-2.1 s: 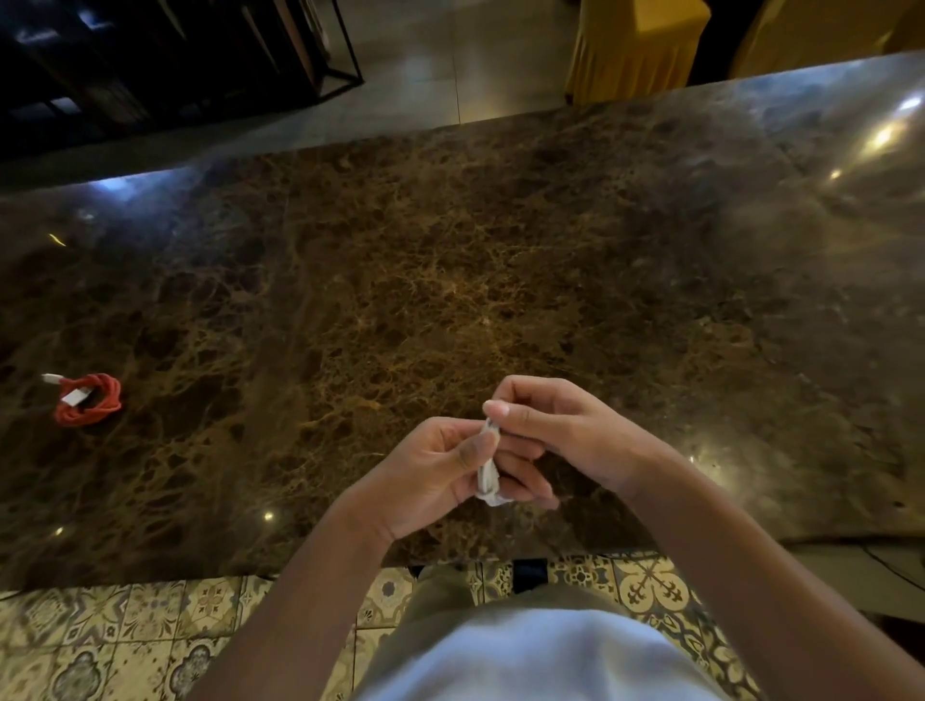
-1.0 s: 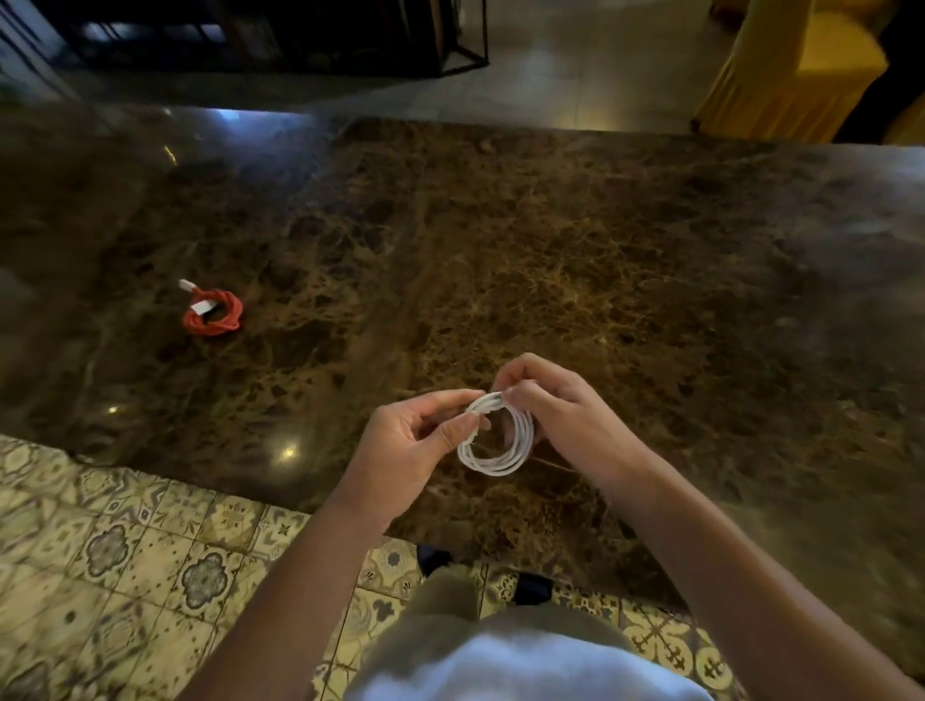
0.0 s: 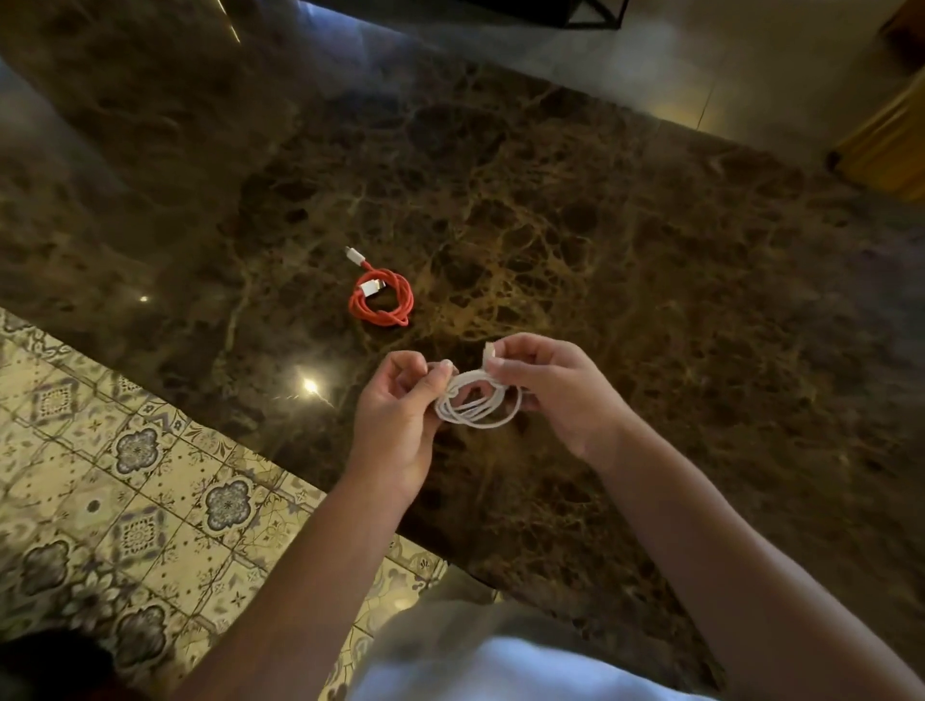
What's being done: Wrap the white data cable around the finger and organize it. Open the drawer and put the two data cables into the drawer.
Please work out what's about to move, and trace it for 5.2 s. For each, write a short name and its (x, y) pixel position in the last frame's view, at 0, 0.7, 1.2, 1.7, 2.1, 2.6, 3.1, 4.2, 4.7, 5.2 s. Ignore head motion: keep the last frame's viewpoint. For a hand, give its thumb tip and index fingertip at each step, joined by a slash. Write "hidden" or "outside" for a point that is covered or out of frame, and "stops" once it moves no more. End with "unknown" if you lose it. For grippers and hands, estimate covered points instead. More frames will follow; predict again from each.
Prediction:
white data cable: (478, 397) (415, 346) (423, 345) (423, 337) stops
left hand: (450, 371)/(432, 372) (378, 321)/(372, 320) (401, 330)/(387, 331) (366, 340)/(368, 330) (349, 333)/(356, 323) (492, 324)/(495, 302) (803, 481)/(796, 397) outside outside outside
right hand: (488, 362)/(484, 365) (435, 293)/(441, 291) (425, 287)/(439, 282) (465, 295)/(467, 284) (490, 299)/(492, 287) (655, 328)/(639, 327) outside outside outside outside

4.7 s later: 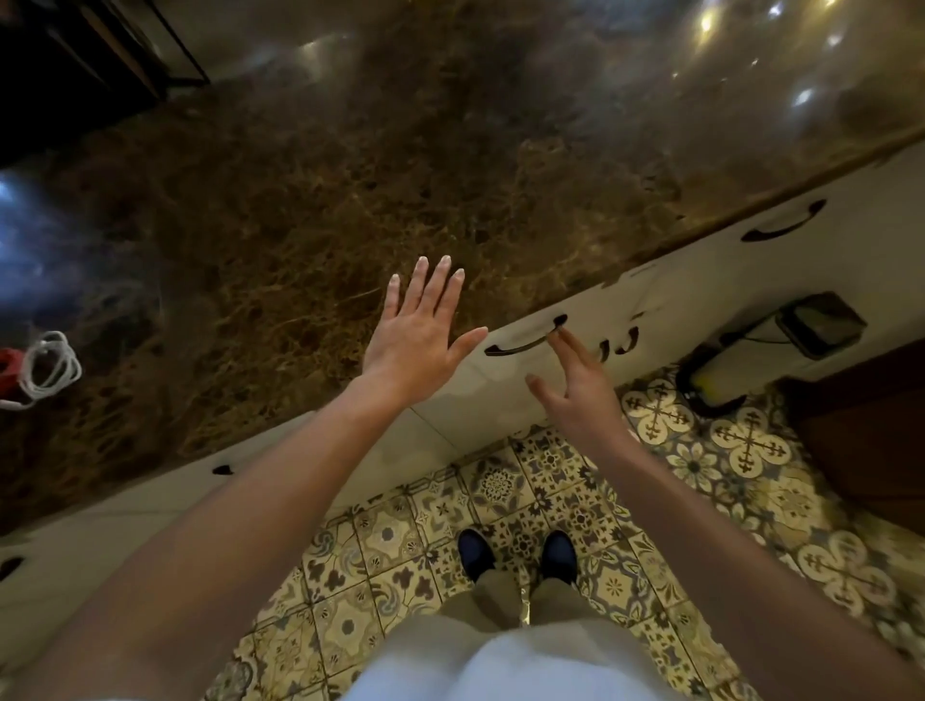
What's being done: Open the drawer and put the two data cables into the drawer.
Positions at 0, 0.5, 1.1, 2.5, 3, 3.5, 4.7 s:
white drawer with black handle: (526, 341) (525, 342) (566, 406) (597, 455) stops
left hand: (481, 325)/(452, 269) (480, 321)/(460, 270) (476, 313)/(461, 271) (327, 362)/(338, 347) outside/(18, 457) outside (17, 372)/(35, 380)
right hand: (529, 372)/(551, 331) (528, 384)/(536, 337) (576, 388)/(569, 410) (530, 404)/(533, 412) (236, 397)/(244, 406) (14, 343)/(64, 314) (33, 348)/(44, 347)

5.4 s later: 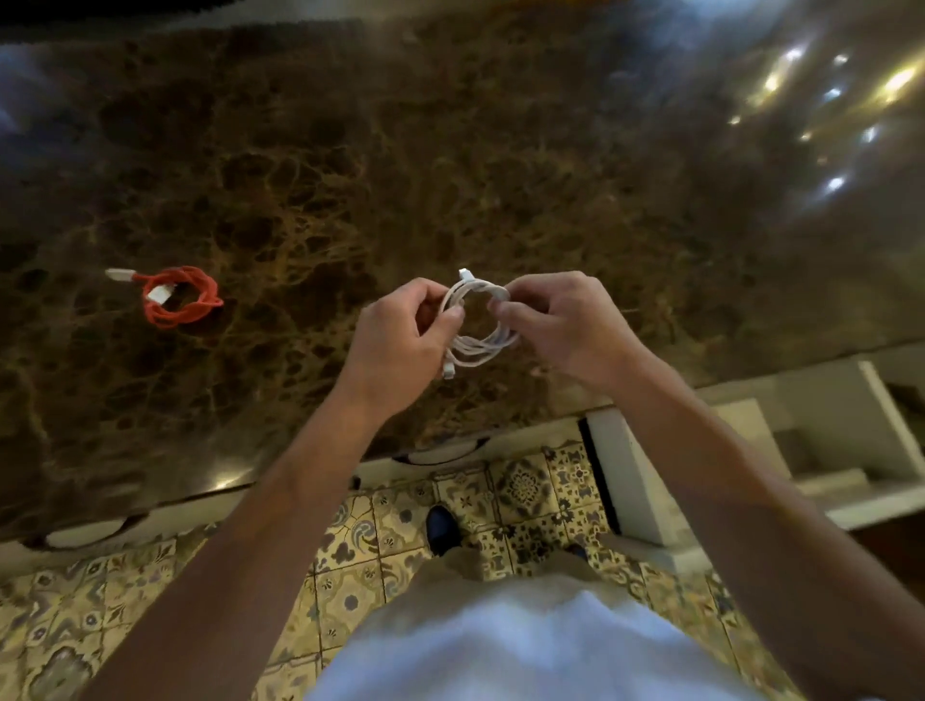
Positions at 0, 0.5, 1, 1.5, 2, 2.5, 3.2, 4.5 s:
white data cable: (477, 321) (729, 407) (731, 442) (713, 452) (700, 454) stops
left hand: (457, 304)/(459, 302) (742, 389)/(736, 388) (752, 427)/(745, 427) (712, 443)/(719, 452) (701, 453)/(697, 453) (727, 450)/(711, 435) (628, 378)/(630, 363) (133, 283)/(111, 276)
right hand: (500, 304)/(490, 312) (778, 399)/(766, 414) (777, 431)/(788, 449) (758, 442)/(782, 461) (755, 449)/(772, 458) (770, 427)/(798, 445) (737, 339)/(715, 307) (177, 281)/(173, 213)

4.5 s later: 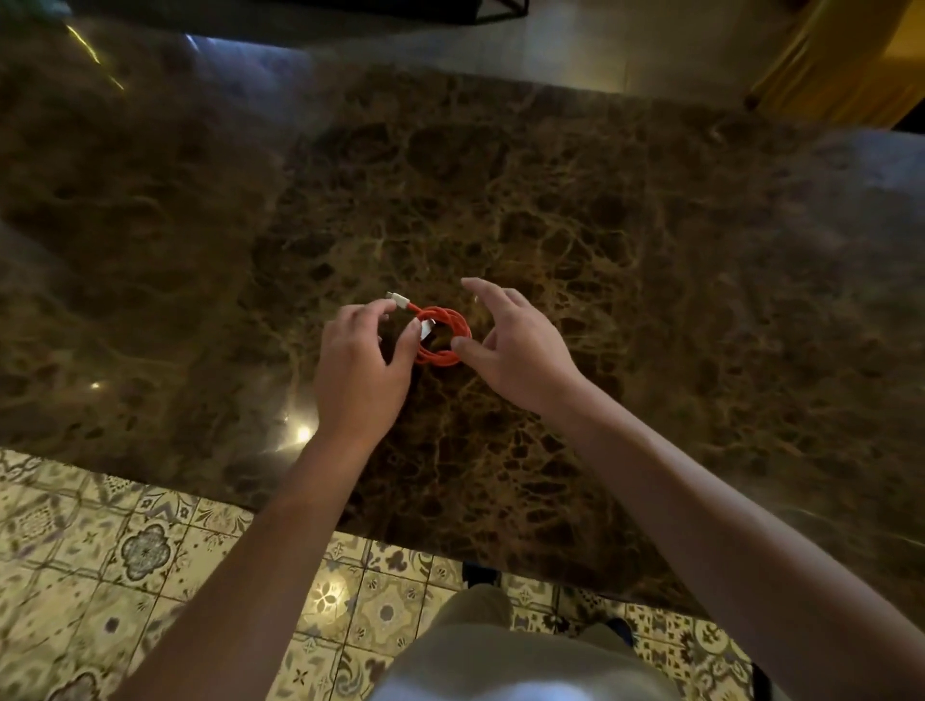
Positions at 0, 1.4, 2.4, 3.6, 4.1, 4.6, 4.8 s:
red data cable: (439, 335) outside outside outside stops
left hand: (415, 321)/(391, 302) outside outside outside outside outside outside
right hand: (449, 331)/(467, 266) outside outside outside outside outside outside

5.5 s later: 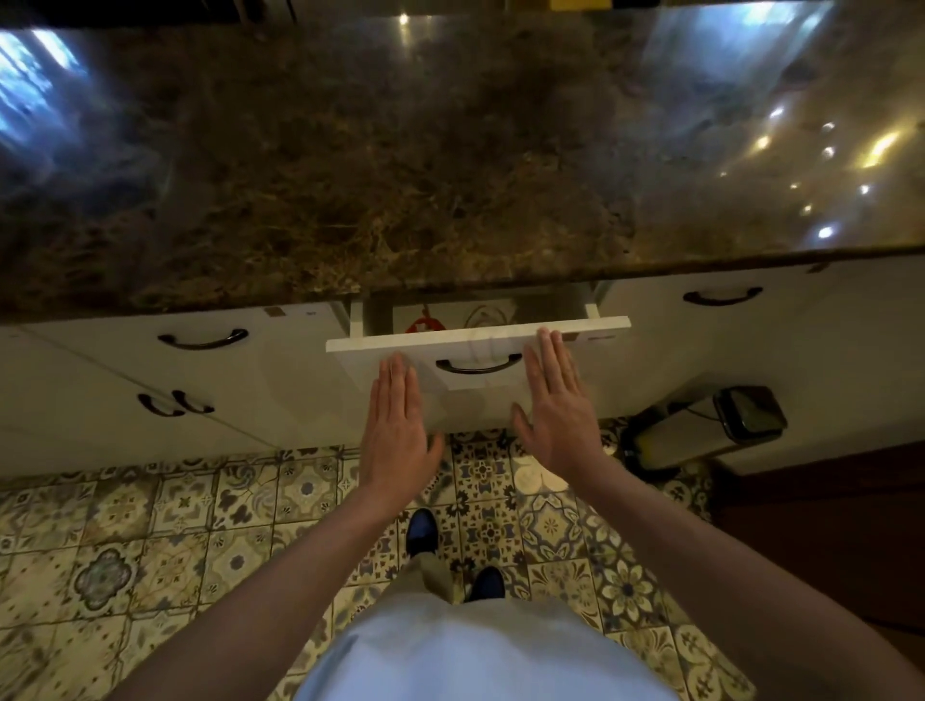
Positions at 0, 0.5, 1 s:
white drawer with black handle: (478, 361) (472, 322) (472, 318)
left hand: (443, 430)/(402, 365) (431, 381)/(403, 321) (425, 376)/(399, 318)
right hand: (515, 403)/(538, 340) (514, 365)/(525, 307) (514, 363)/(519, 310)

